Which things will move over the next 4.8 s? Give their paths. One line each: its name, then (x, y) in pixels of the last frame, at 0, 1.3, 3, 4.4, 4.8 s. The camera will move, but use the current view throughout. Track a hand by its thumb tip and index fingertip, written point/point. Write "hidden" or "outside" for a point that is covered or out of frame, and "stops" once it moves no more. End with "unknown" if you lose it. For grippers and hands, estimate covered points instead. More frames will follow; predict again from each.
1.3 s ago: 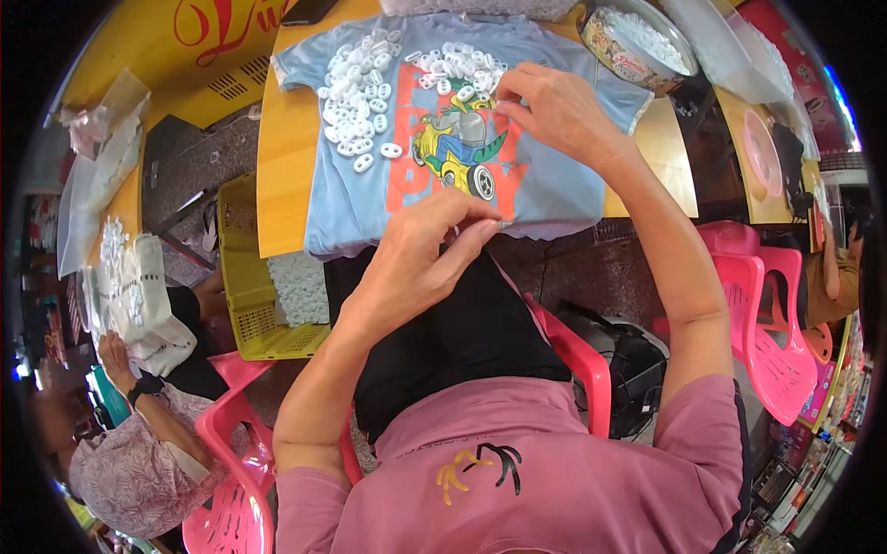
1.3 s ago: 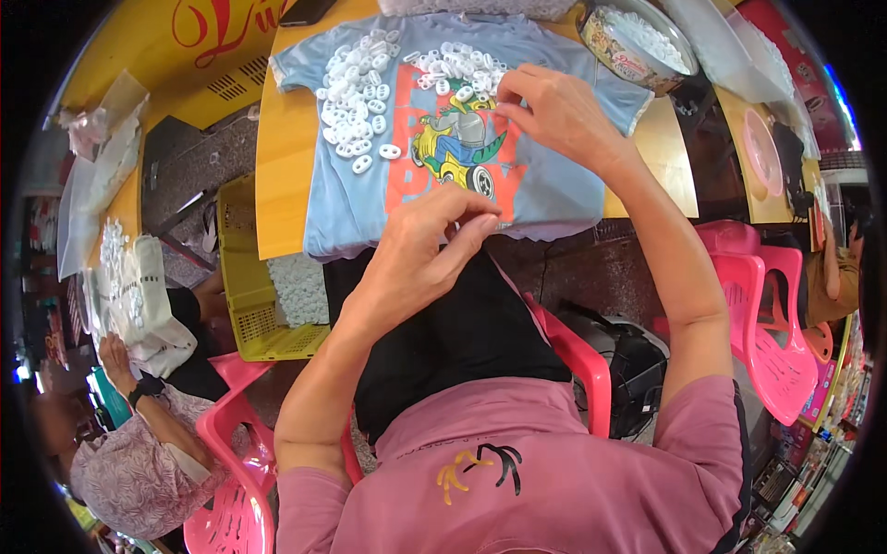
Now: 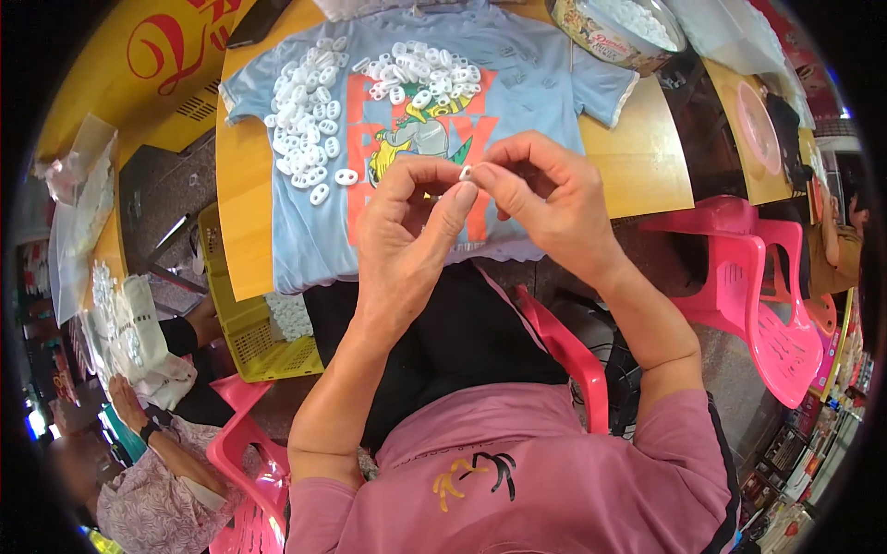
right hand: (484, 178)/(482, 171) (536, 102)/(539, 96) (475, 149)/(467, 157) (479, 173)/(480, 163) (480, 173)/(484, 164)

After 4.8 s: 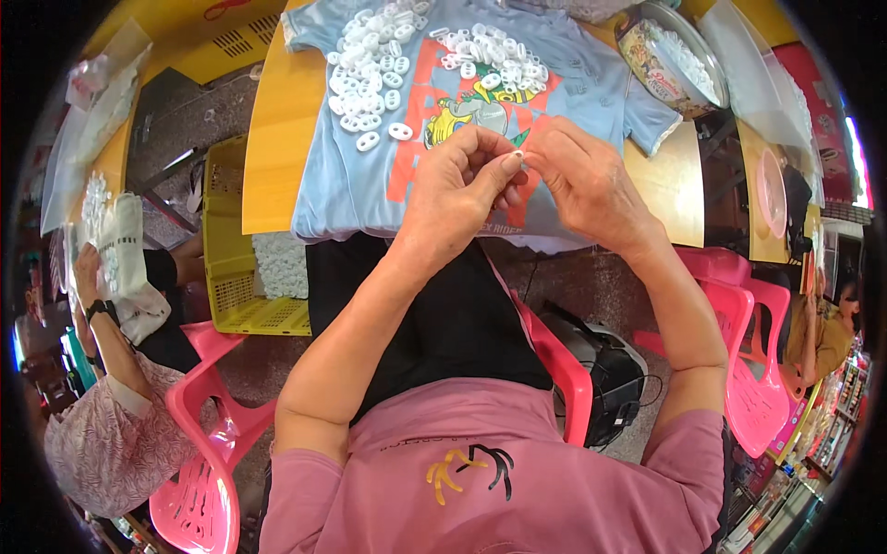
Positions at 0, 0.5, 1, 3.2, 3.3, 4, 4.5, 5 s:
white oval plastic piece: (518, 154) (520, 153) (515, 145) (502, 133) stops
left hand: (515, 156)/(514, 160) (519, 154)/(516, 159) (516, 148)/(514, 149) (500, 136)/(498, 136) stops
right hand: (533, 161)/(541, 154) (540, 163)/(544, 154) (533, 147)/(535, 145) (543, 127)/(534, 117) (545, 126)/(536, 116) (543, 131)/(525, 119) (532, 135)/(527, 114) (547, 123)/(532, 105)

